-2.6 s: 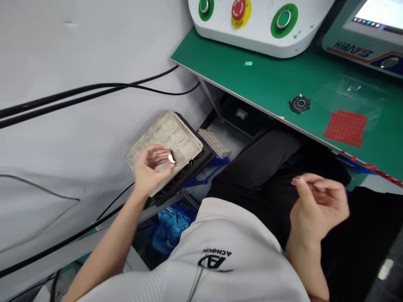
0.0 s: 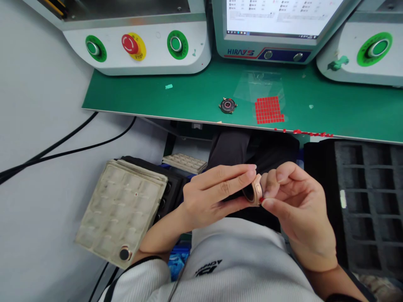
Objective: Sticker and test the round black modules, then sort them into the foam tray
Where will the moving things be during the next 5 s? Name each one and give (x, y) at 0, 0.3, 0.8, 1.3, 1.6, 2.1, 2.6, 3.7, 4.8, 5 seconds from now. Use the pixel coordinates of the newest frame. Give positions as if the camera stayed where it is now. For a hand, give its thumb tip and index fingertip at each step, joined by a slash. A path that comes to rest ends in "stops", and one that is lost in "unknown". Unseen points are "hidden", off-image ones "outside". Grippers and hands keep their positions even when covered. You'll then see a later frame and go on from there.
rose-gold round watch module: (253, 190) (252, 190) (240, 175) (241, 183) (246, 184) (255, 190) (264, 194) (257, 182) (275, 145) (278, 150)
small red sticker: (262, 200) (260, 199) (238, 171) hidden hidden hidden hidden hidden hidden hidden
left hand: (254, 201)/(263, 175) (253, 201)/(263, 176) (242, 196)/(253, 159) (242, 180)/(250, 183) (249, 189)/(257, 185) (258, 200)/(266, 184) (266, 198)/(273, 188) (258, 162)/(262, 182) (226, 112)/(227, 105) (226, 109)/(228, 105)
right hand: (259, 201)/(278, 185) (258, 200)/(277, 188) (281, 179)/(295, 163) (288, 193)/(317, 190) (252, 189)/(250, 170) (253, 190)/(253, 180) (264, 185)/(263, 185) (246, 198)/(278, 171) (269, 155)/(298, 139) (273, 158)/(304, 143)

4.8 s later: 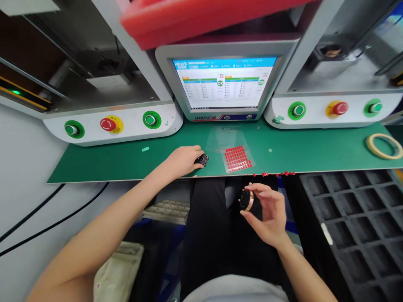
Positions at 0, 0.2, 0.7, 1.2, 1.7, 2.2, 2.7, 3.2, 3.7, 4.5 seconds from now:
rose-gold round watch module: (246, 200) (248, 208) (266, 151) (245, 141) stops
rose-gold round watch module: (201, 159) (203, 161) (208, 141) (223, 144) (221, 146) (221, 146) (221, 146) (221, 146) (224, 144) (111, 71)
rose-gold round watch module: (332, 52) (332, 52) (332, 52) (332, 52) (332, 52) (347, 55) (368, 60) (273, 151) hidden hidden
left hand: (202, 166)/(202, 158) (201, 165)/(203, 159) (216, 147)/(215, 144) (226, 141)/(220, 144) (102, 66)/(106, 66) (115, 49)/(105, 60) unknown
right hand: (243, 212)/(260, 197) (245, 218)/(264, 204) (260, 153)/(259, 147) (239, 143)/(239, 136) (357, 51)/(355, 54) (327, 46)/(329, 46) (351, 74)/(374, 54) (270, 155)/(268, 145) (242, 143)/(241, 134) (245, 144)/(243, 135)

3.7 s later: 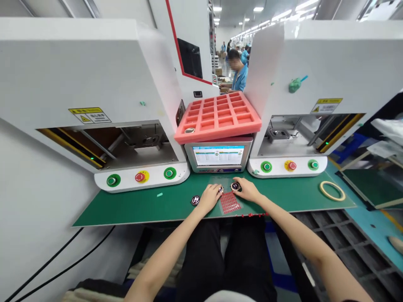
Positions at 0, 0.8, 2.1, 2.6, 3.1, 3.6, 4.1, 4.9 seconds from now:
rose-gold round watch module: (236, 186) (236, 187) hidden (282, 129) (280, 134) (280, 134) (280, 134) hidden
rose-gold round watch module: (220, 190) (149, 141) hidden hidden (149, 141) (149, 141) (149, 141) hidden
black round watch module: (196, 200) (196, 200) (196, 200) (196, 200) (196, 201) (201, 198) (221, 252) (226, 274)
left hand: (221, 191)/(221, 186) (152, 141)/(150, 139) unknown
right hand: (232, 189)/(232, 182) (235, 189)/(234, 182) (277, 123)/(279, 121) (278, 125)/(280, 126) unknown

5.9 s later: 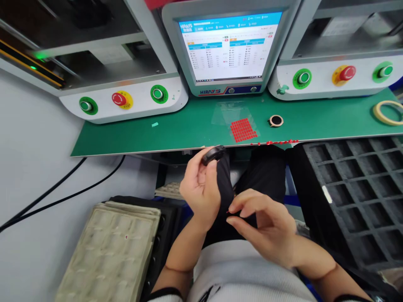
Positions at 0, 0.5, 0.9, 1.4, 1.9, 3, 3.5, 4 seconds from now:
black round watch module: (213, 154) (231, 162) (261, 178) (377, 204) outside (354, 146) hidden hidden
rose-gold round watch module: (276, 121) (276, 121) (276, 121) (276, 121) (276, 121) (276, 121) (276, 121) (286, 118)
black foam compartment tray: (362, 201) (362, 201) (362, 201) (365, 191) (375, 260) (357, 267) (369, 215) (370, 198)
small red sticker: (228, 213) (228, 209) (239, 203) (296, 179) (301, 233) (287, 243) (295, 189) hidden
left hand: (210, 162)/(209, 150) (227, 167)/(234, 153) (268, 177)/(260, 170) (320, 173)/(307, 177) (336, 226)/(324, 216) (323, 240)/(314, 230) (325, 181)/(313, 179) unknown
right hand: (235, 220)/(244, 227) (227, 212)/(239, 197) (270, 178)/(271, 166) (384, 201)/(389, 199) outside (353, 140)/(358, 139) (299, 121)/(302, 120) (275, 123)/(282, 110)

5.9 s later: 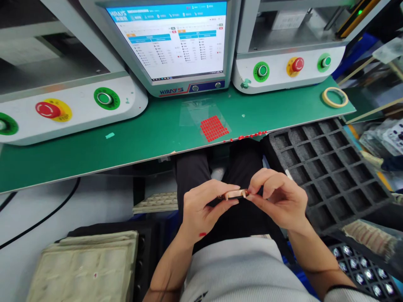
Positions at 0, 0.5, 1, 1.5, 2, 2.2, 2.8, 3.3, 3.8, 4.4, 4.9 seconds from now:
rose-gold round watch module: (236, 194) (237, 198) (233, 200) (231, 191) (221, 164) (227, 165) (230, 169) (278, 153) (282, 142) stops
small red sticker: (202, 234) (201, 235) (201, 236) (208, 237) (210, 223) (210, 218) (211, 207) (226, 200) (222, 199) hidden hidden
small red sticker: hidden hidden hidden (244, 190) (218, 214) (216, 209) (212, 199) (226, 192) (223, 192) (217, 194) (209, 194)
left hand: (239, 200)/(240, 192) (241, 205)/(243, 193) (238, 208)/(240, 190) (234, 193)/(235, 185) (222, 169)/(222, 162) (224, 173)/(225, 162) (235, 171)/(231, 164) (245, 169)/(243, 166) (231, 174)/(239, 170) (211, 183)/(212, 190) (202, 188)/(205, 192)
right hand: (248, 197)/(263, 203) (251, 200)/(266, 207) (250, 204)/(262, 208) (250, 196)/(263, 220) (220, 214)/(236, 211) (217, 210)/(232, 209) (238, 179)/(247, 173) (279, 150)/(278, 148) (274, 144)/(285, 137) (228, 191)/(229, 187) (215, 198)/(209, 207)

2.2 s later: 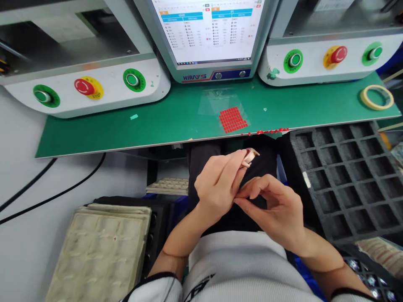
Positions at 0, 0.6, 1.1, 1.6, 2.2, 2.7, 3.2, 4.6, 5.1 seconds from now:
rose-gold round watch module: (249, 157) (248, 162) (300, 151) (303, 142) (307, 141) stops
small red sticker: (226, 206) (226, 196) (240, 192) (236, 191) hidden hidden hidden hidden hidden
small red sticker: (233, 198) (227, 188) (241, 185) (238, 184) (232, 185) (228, 183) (228, 185) (214, 189) (222, 183)
left hand: (245, 164)/(248, 153) (254, 164)/(250, 157) (263, 164)/(260, 162) (247, 168)/(256, 165) (227, 173)/(228, 180) (218, 177)/(222, 181) (218, 176)/(223, 179) outside outside
right hand: (235, 200)/(250, 201) (256, 173)/(266, 168) (302, 149)/(299, 148) (294, 143)/(307, 137) (245, 183)/(247, 179) (233, 188)/(229, 195) (231, 189)/(235, 190) (208, 191)/(227, 184) (221, 184)/(231, 182)

